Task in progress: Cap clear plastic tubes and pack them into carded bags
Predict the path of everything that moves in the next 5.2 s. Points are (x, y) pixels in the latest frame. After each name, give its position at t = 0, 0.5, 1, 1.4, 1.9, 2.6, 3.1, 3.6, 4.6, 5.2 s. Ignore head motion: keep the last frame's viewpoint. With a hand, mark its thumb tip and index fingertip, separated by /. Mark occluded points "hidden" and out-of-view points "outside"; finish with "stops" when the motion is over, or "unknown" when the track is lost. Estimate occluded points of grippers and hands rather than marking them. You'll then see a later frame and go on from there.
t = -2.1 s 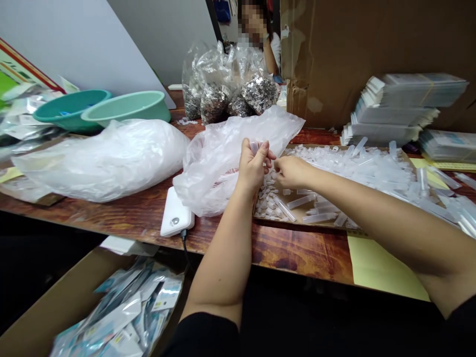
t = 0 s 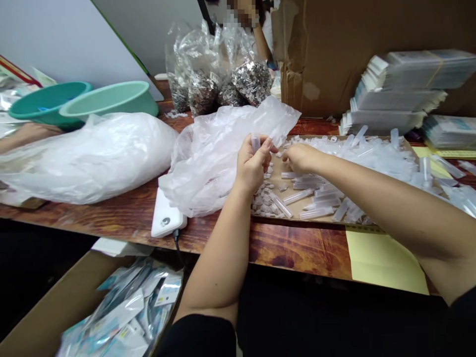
bunch of clear plastic tubes: (256, 145) (288, 153) (303, 163) (311, 173) (326, 176) (253, 147) (264, 148) (273, 149) (315, 174) (263, 142)
small clear tube cap: hidden (325, 143) (324, 162) (332, 173) (331, 171) hidden hidden hidden hidden hidden
small clear tube cap: hidden hidden hidden hidden hidden hidden hidden (285, 139) (325, 177) hidden
left hand: (276, 136)/(267, 143) (310, 155)/(295, 160) (324, 169)/(311, 170) (335, 183)/(322, 178) (319, 186)/(323, 183) (272, 134)/(267, 147) unknown
right hand: (284, 167)/(285, 166) (322, 137)/(329, 140) (322, 167)/(325, 166) (327, 175)/(336, 179) (324, 158)/(337, 185) (346, 148)/(355, 149) (289, 158)/(286, 154) (291, 144)/(284, 132) (323, 179)/(337, 189) (280, 187)/(276, 191)

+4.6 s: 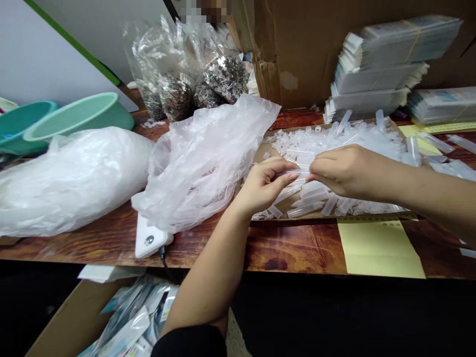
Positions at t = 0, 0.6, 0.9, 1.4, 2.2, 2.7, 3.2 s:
bunch of clear plastic tubes: (296, 172) (238, 143) (259, 148) (268, 154) (301, 170) (308, 171) (313, 164)
small clear tube cap: hidden hidden (287, 143) (302, 151) (316, 163) (316, 168) hidden
left hand: (302, 173)/(302, 177) (235, 134)/(239, 142) (257, 140)/(252, 150) (284, 153)/(263, 161) (306, 169)/(287, 174) (312, 171)/(291, 176) (302, 162)/(296, 165)
right hand: (305, 176)/(322, 185) (266, 187)/(264, 192) (281, 153)/(280, 142) (300, 155)/(303, 152) (311, 170)/(308, 149) (308, 167)/(320, 180) (316, 152)/(330, 177)

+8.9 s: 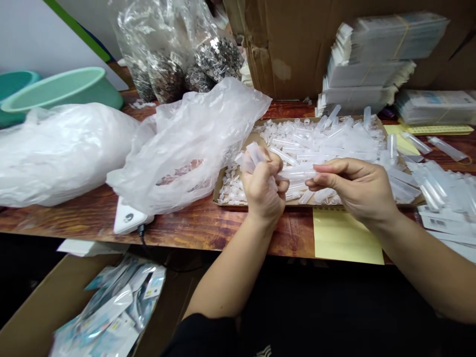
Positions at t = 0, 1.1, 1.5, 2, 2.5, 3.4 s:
bunch of clear plastic tubes: (259, 162) (282, 161) (281, 161) (283, 164) (290, 168) (310, 177)
small clear tube cap: hidden hidden hidden (333, 119) (329, 158) (333, 175)
left hand: (286, 165)/(269, 165) (312, 160)/(295, 161) (312, 154)/(302, 155) (314, 156)/(305, 164) (319, 162)/(311, 166) (322, 178)/(321, 177)
right hand: (313, 178)/(317, 174) (326, 140)/(326, 140) (312, 141)/(306, 142) (326, 125)/(324, 120) (335, 164)/(332, 161) (333, 178)/(338, 180)

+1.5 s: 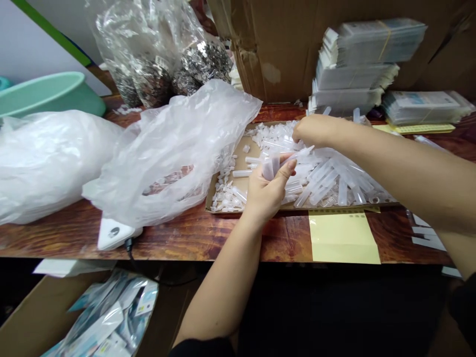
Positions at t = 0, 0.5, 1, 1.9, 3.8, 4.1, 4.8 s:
bunch of clear plastic tubes: (273, 167) (275, 169) (283, 172) (303, 181) hidden hidden hidden
bunch of clear plastic tubes: hidden hidden hidden hidden (231, 141) (211, 122) (202, 131)
small clear tube cap: hidden (323, 122) (321, 162) (326, 178) hidden hidden hidden
left hand: (304, 159)/(294, 159) (306, 160)/(298, 168) (311, 166)/(304, 170) (315, 182)/(314, 180) (233, 114)/(244, 130) (213, 91)/(225, 116) (189, 102)/(207, 124)
right hand: (304, 143)/(298, 145) (316, 129)/(314, 123) (327, 167)/(324, 165) (326, 181)/(331, 182) unknown

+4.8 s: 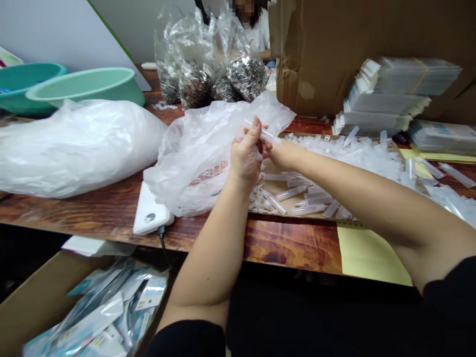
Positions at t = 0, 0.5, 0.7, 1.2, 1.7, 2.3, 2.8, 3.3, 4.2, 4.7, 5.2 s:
bunch of clear plastic tubes: (259, 134) (287, 156) (289, 156) (293, 159) (272, 141) (280, 146) (307, 161) (302, 163) (269, 141) (242, 136) (278, 138)
small clear tube cap: hidden (345, 142) (335, 146) (329, 152) hidden hidden hidden hidden hidden hidden hidden
small clear tube cap: hidden hidden hidden hidden hidden (315, 141) (340, 163) hidden hidden hidden hidden
left hand: (256, 108)/(264, 128) (314, 140)/(294, 152) (317, 142)/(295, 155) (319, 144)/(297, 155) (277, 125)/(264, 142) (295, 135)/(278, 147) (330, 154)/(305, 160) (329, 156)/(307, 164) (282, 116)/(278, 139) (231, 102)/(246, 131) (289, 132)/(275, 135)
right hand: (262, 159)/(252, 156) (342, 144)/(349, 142) (334, 148)/(339, 149) (327, 149)/(334, 158) (300, 151)/(297, 152) (310, 146)/(309, 137) (338, 156)/(337, 173) (334, 157)/(341, 173) (340, 155)/(353, 161) (269, 168)/(267, 172) unknown

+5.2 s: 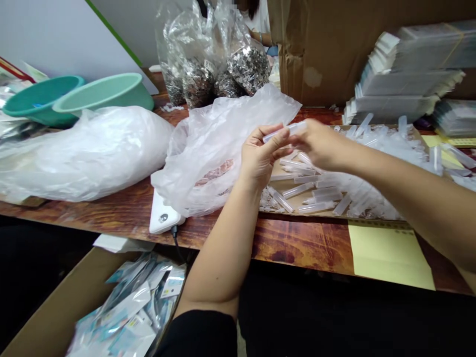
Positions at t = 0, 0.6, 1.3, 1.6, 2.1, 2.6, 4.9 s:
bunch of clear plastic tubes: (281, 134) (314, 147) (259, 139) (282, 139) (314, 152) (325, 155) hidden
small clear tube cap: hidden hidden hidden (316, 133) (337, 151) (338, 159) hidden
left hand: (292, 126)/(277, 130) (327, 142)/(304, 154) (264, 116)/(254, 137) (291, 126)/(273, 144) (328, 148)/(303, 157) (333, 147)/(307, 162) (236, 167)/(234, 165)

